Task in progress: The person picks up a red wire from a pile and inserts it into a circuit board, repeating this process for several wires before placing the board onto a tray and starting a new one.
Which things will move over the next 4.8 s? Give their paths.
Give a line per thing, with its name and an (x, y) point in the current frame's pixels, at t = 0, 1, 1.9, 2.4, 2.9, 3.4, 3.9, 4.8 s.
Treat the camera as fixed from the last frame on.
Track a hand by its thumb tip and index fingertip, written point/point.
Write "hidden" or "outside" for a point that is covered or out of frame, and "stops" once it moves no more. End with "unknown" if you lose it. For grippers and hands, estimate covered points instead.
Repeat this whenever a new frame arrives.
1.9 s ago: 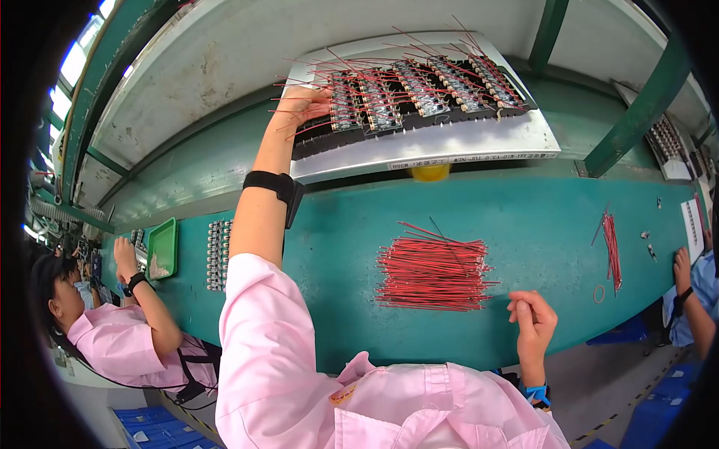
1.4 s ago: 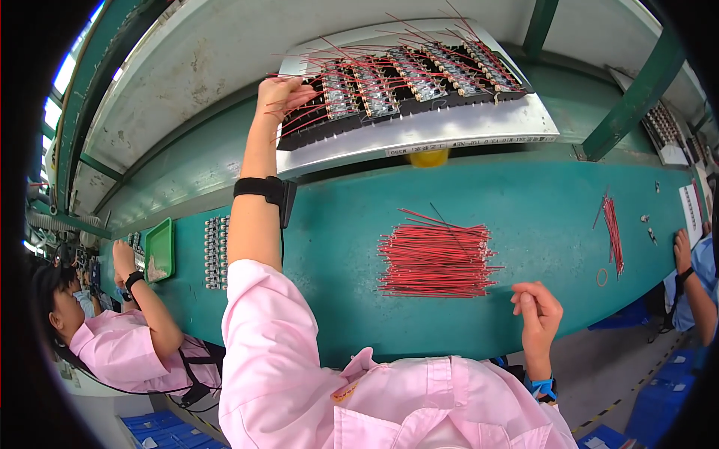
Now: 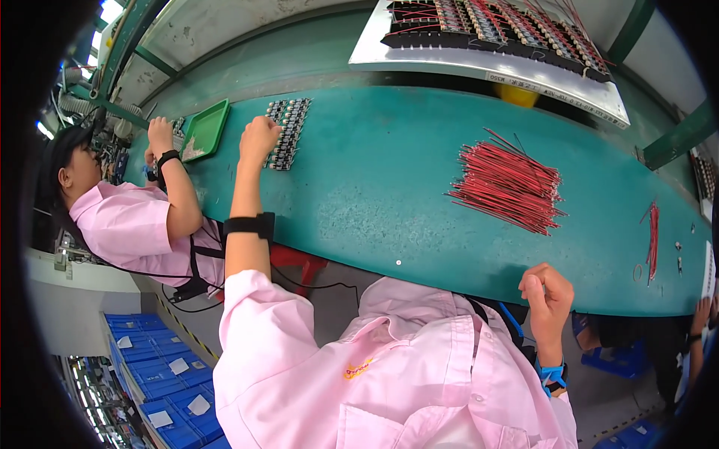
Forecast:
circuit board strip: (290, 135) (296, 133) (423, 183) (472, 221) (464, 218) (454, 212) (451, 213) (470, 219)
red wire: hidden hidden hidden hidden hidden (562, 165) (583, 251) (571, 237)
left hand: (282, 127)/(274, 128) (288, 124)/(286, 128) (393, 174)/(400, 177) (442, 220)/(451, 213) (426, 216)/(434, 206) (431, 216)/(437, 206) (445, 220)/(446, 218) (448, 223)/(453, 215)
right hand: (532, 277)/(531, 292) (527, 279)/(526, 294) (474, 272)/(467, 276) (487, 276)/(478, 283) (552, 203)/(563, 210) (564, 202)/(566, 205) (544, 264)/(546, 264) (536, 261)/(541, 263)

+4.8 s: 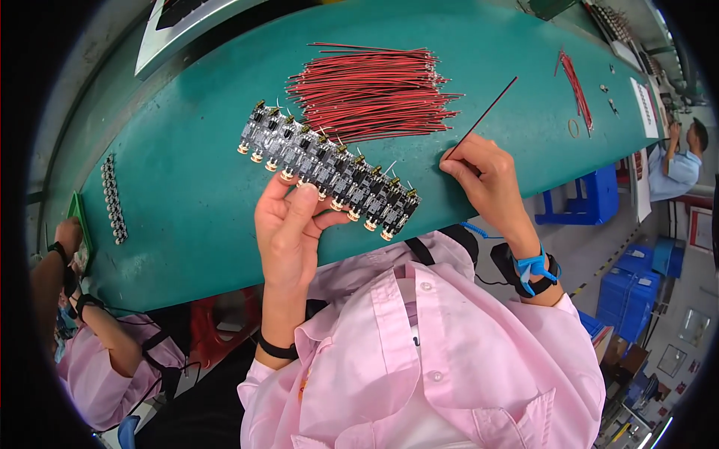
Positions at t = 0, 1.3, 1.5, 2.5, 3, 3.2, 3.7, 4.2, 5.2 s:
red wire: (481, 119) (461, 104) (484, 102) (488, 112) (484, 107) (484, 102) (489, 104) (490, 106) (441, 82)
right hand: (449, 164)/(456, 164) (445, 160)/(458, 165) (446, 164)/(460, 169) (434, 168)/(439, 175) (426, 158)/(429, 164) (426, 160)/(429, 164) (430, 159)/(432, 163) (432, 160)/(433, 165) (422, 160)/(433, 167)

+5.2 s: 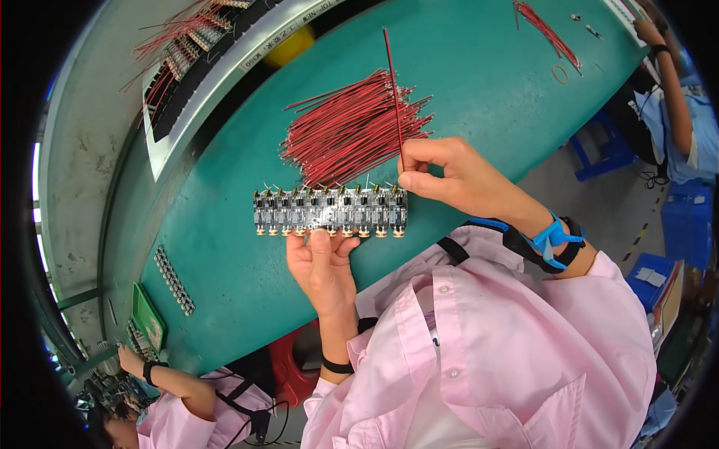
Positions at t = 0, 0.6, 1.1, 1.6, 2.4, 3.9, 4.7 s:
red wire: (395, 103) (415, 101) (409, 103) (411, 103) (402, 107) (439, 109) (408, 180)

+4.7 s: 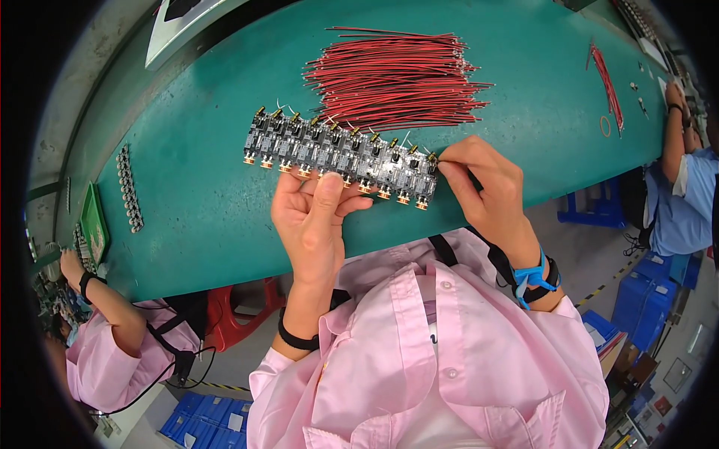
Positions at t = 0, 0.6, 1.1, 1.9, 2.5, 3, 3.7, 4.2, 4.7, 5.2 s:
circuit board strip: (340, 157) (333, 161) (317, 174) (321, 168) (309, 165) (312, 162) (288, 168) (287, 173) (316, 172) (330, 168)
red wire: (440, 161) (410, 251) (393, 257) (374, 250) (352, 253) (365, 244) (347, 248) (361, 248) (393, 260) (419, 252)
red wire: hidden hidden hidden hidden (457, 23) (534, 99) (471, 193) outside (447, 112) (432, 139)
red wire: hidden hidden hidden hidden (466, 171) (507, 235) (453, 222) hidden hidden hidden
left hand: (332, 174)/(324, 169) (313, 173)/(314, 166) (298, 189)/(295, 180) (302, 186)/(301, 166) (286, 183)/(288, 162) (286, 178)/(288, 158) (263, 186)/(266, 163) (265, 192)/(265, 171) (298, 189)/(295, 175) (319, 187)/(311, 176)
right hand: (447, 166)/(451, 159) (463, 174)/(454, 152) (454, 75)/(455, 71) (476, 83)/(482, 77) (480, 90)/(480, 88) (518, 145)/(517, 147) (475, 264)/(479, 264) (432, 103)/(435, 100) (449, 186)/(450, 181) (429, 206)/(415, 202)

